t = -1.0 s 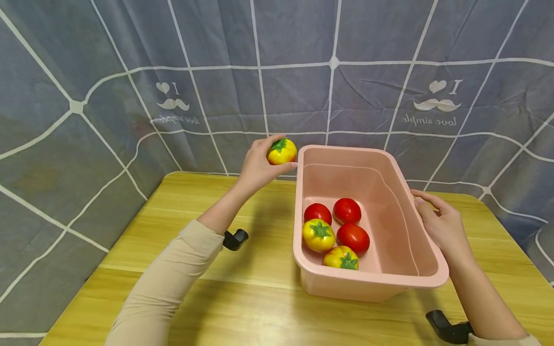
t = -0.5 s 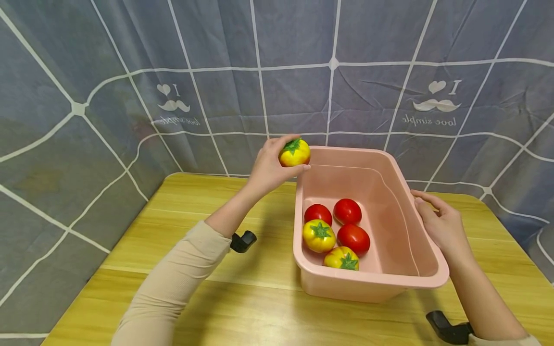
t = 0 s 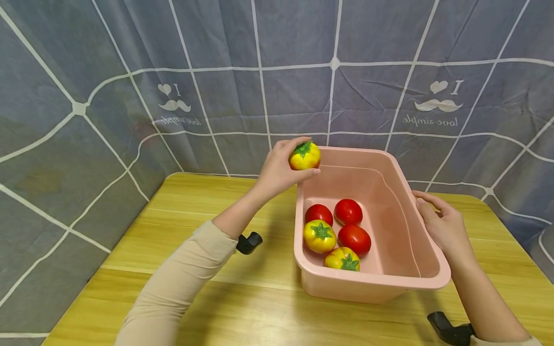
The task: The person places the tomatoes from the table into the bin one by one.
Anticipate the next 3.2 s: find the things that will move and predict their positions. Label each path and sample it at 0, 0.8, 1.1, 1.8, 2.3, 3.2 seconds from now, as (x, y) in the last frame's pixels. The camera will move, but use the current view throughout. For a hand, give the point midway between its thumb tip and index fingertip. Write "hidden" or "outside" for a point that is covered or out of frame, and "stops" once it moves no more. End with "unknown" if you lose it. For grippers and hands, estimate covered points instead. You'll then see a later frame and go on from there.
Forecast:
yellow and red tomato: (305, 157) (322, 164) (327, 167) (329, 176) (330, 179) (340, 214)
left hand: (312, 154) (329, 163) (334, 168) (337, 177) (337, 179) (315, 177)

